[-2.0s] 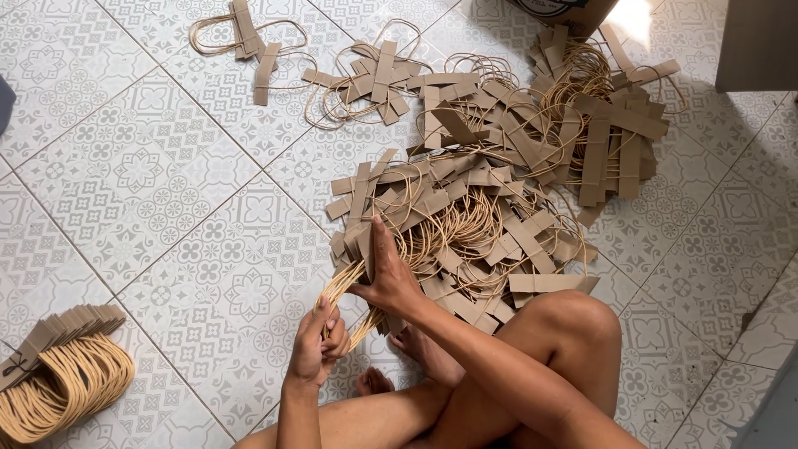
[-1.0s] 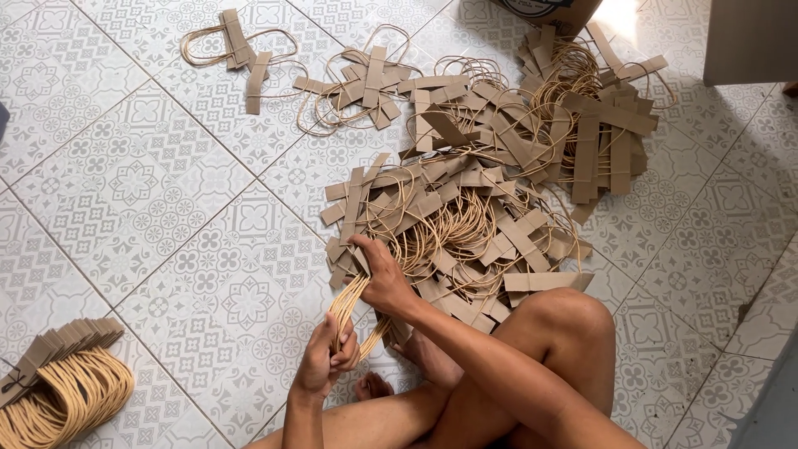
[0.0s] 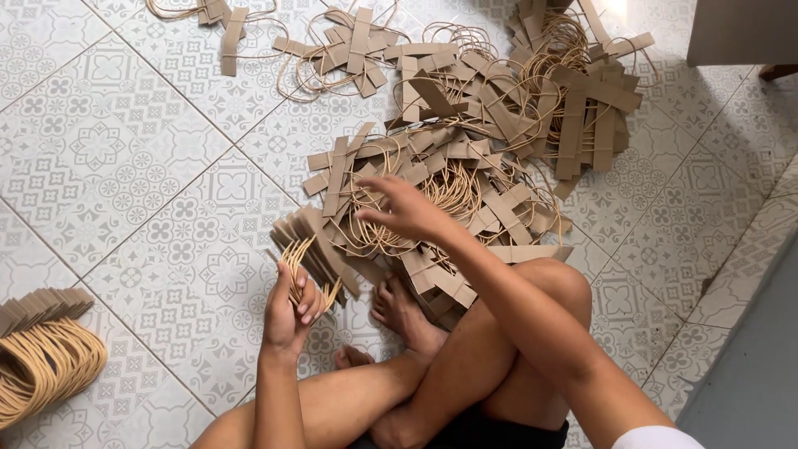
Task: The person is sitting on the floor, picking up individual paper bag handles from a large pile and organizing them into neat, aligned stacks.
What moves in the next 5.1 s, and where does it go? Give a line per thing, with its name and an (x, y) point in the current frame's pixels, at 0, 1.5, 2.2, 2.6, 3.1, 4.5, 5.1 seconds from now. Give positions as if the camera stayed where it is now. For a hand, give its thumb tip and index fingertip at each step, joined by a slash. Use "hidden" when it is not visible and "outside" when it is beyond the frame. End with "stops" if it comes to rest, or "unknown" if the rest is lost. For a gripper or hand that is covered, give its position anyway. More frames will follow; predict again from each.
stack of paper bag handles: (309, 259) (287, 258) (277, 266) (247, 267) (295, 264) (334, 299) (330, 292)
paper bag handle: hidden (346, 160) (305, 217) (297, 249) hidden hidden hidden
left hand: (273, 266)/(300, 285) (290, 256)/(299, 257) (270, 263)/(285, 250) (275, 268)/(284, 262) (294, 266)/(304, 258) (327, 295)/(336, 322) (308, 278)/(325, 308)
right hand: (356, 213)/(354, 180) (362, 169)/(362, 146) (297, 233)/(276, 223) (291, 244)/(271, 239) (290, 260)/(272, 250) (300, 283)/(329, 279) (332, 256)/(320, 259)

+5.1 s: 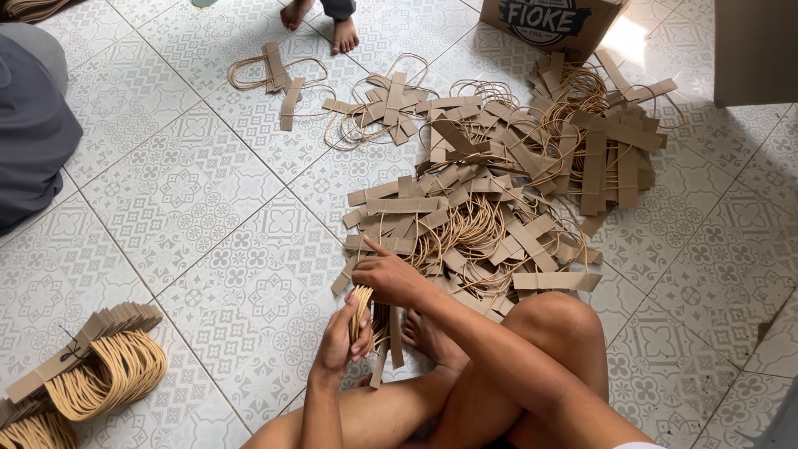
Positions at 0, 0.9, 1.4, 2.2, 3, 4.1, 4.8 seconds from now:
stack of paper bag handles: (369, 314) (363, 287) (363, 290) (358, 295) (369, 302) (405, 299) (450, 275)
left hand: (350, 298)/(363, 327) (337, 299)/(346, 326) (355, 302)/(361, 331) (356, 299)/(363, 332) (361, 301)/(366, 343) (390, 316)/(397, 337) (414, 273)/(419, 283)
right hand: (373, 285)/(362, 286) (355, 291)/(388, 229) (375, 284)/(370, 225) (363, 283)/(345, 247) (345, 298)/(341, 245) (393, 276)/(406, 236) (456, 260)/(464, 211)

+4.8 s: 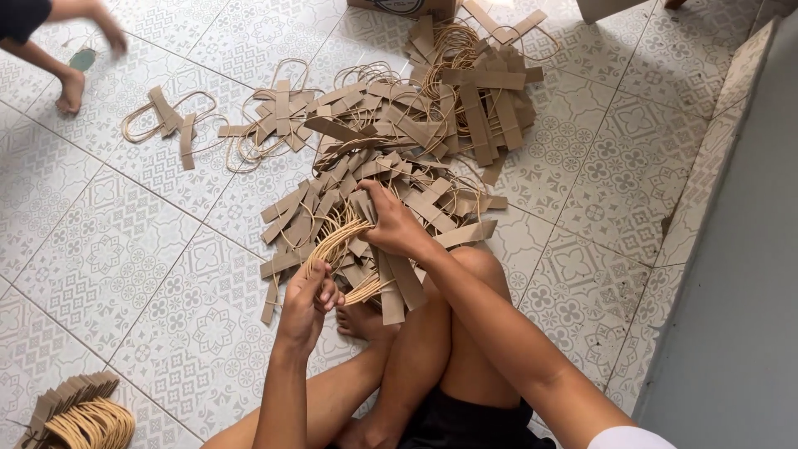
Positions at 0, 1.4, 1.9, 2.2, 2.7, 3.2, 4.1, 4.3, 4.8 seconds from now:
stack of paper bag handles: (357, 252) (296, 248) (298, 224) (323, 209) (342, 206) (343, 207) (369, 225) (373, 225) (365, 235)
paper bag handle: hidden hidden (356, 169) (376, 168) (375, 209) (369, 218) hidden hidden hidden
left hand: (316, 261)/(327, 268) (242, 240)/(261, 261) (278, 213)/(290, 221) (313, 213)/(318, 193) (337, 203)/(347, 199) (376, 220)/(354, 199) (368, 209)/(379, 247) (392, 233)/(388, 267) (349, 234)/(370, 271)
right hand: (362, 236)/(356, 188) (354, 250)/(351, 240) (378, 192)/(361, 185) (391, 172)/(382, 160) (370, 197)/(364, 189) (353, 198)/(347, 181) (339, 214)/(340, 206) (340, 207)/(350, 203) (341, 215)/(352, 208)

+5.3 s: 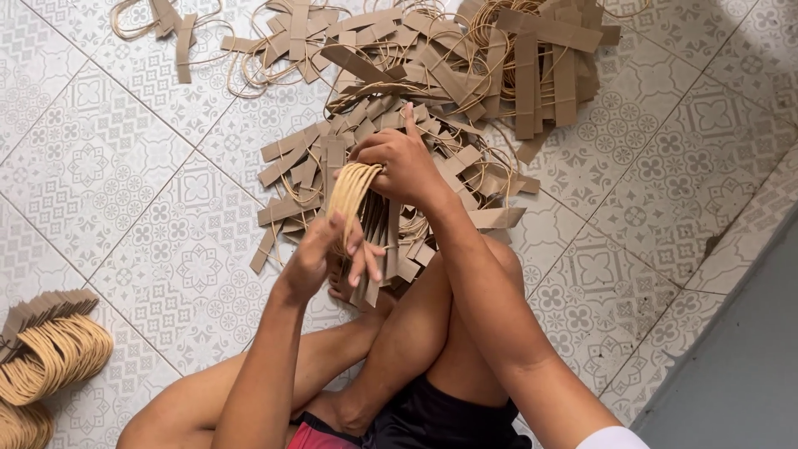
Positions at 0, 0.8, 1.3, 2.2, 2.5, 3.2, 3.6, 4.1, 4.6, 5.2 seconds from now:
stack of paper bag handles: (363, 207) (357, 195) (359, 202) (353, 203) (352, 206) (347, 215) (354, 218) (354, 204) (357, 198) (358, 198)
left hand: (331, 211)/(349, 256) (335, 177)/(351, 204) (340, 186)/(368, 205) (337, 184)/(357, 207) (348, 193)/(361, 212) (341, 193)/(345, 239) (357, 199)/(352, 254) (356, 209)/(359, 248) (329, 181)/(367, 215) (342, 191)/(374, 230)
right hand: (353, 173)/(361, 172) (361, 178)/(364, 136) (374, 179)/(387, 120) (363, 193)/(398, 144) (369, 199)/(378, 120) (327, 200)/(348, 132) (329, 217)/(343, 138) (334, 202)/(356, 133) (333, 191)/(356, 129) (342, 187)/(365, 124)

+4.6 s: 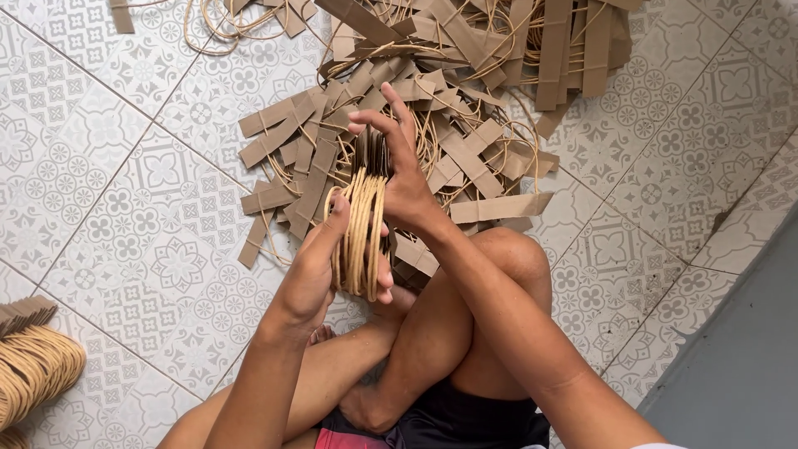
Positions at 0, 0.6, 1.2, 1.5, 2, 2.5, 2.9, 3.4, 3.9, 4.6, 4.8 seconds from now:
stack of paper bag handles: (364, 210) (366, 210) (370, 200) (373, 202) (364, 199) (345, 199) (272, 250) (259, 262) (260, 259) (262, 249) (254, 243)
small bunch of paper bag handles: hidden hidden hidden hidden hidden hidden hidden hidden (359, 210) (289, 179) (280, 204)
left hand: (335, 199)/(381, 233) (355, 213)/(397, 258) (362, 226)/(386, 280) (350, 224)/(384, 283) (350, 205)/(367, 253) (330, 224)/(350, 273) (225, 244)/(264, 279) (263, 241)/(280, 254) (268, 237)/(287, 246) (266, 244)/(291, 234) (271, 255)/(301, 229)
right hand: (325, 196)/(352, 113) (333, 186)/(361, 103) (340, 162)/(362, 100) (340, 164)/(358, 102) (356, 171)/(384, 85) (320, 184)/(350, 108) (311, 197)/(308, 139) (372, 246)/(362, 211) (383, 231)/(388, 214) (312, 227)/(304, 199) (300, 264)/(286, 223)

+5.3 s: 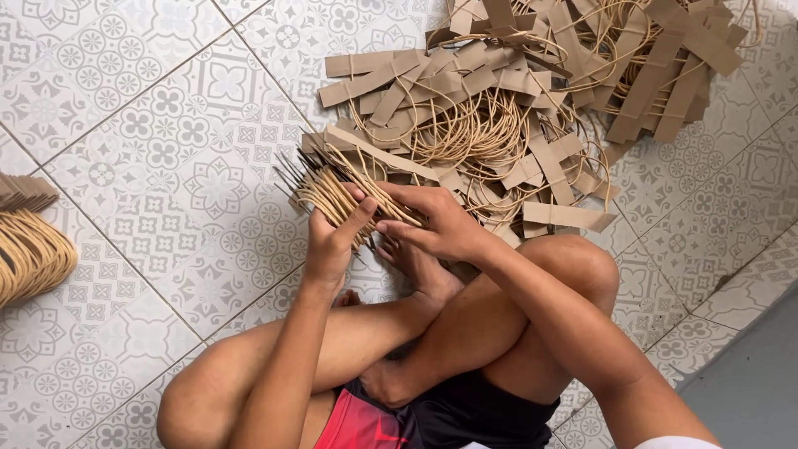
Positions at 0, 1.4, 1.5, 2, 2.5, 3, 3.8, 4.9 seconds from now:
stack of paper bag handles: (327, 195) (344, 197) (341, 198) (361, 213) (363, 204) (359, 205) (370, 198) (363, 198)
small bunch of paper bag handles: (374, 181) (396, 196) (395, 203) (412, 230) (422, 222) (464, 235) (465, 246) (453, 230)
left hand: (371, 203)/(359, 197) (385, 231)/(374, 202) (386, 229)/(367, 198) (409, 286)/(402, 225) (409, 274)/(409, 227) (424, 272)/(406, 210) (430, 239)/(409, 225) (419, 233)/(401, 223)
right hand: (387, 230)/(372, 188) (395, 215)/(387, 194) (396, 211)/(392, 191) (394, 198)/(390, 191) (391, 184)/(423, 129) (424, 157)/(426, 156) (425, 179)/(419, 175) (406, 174)/(428, 123)

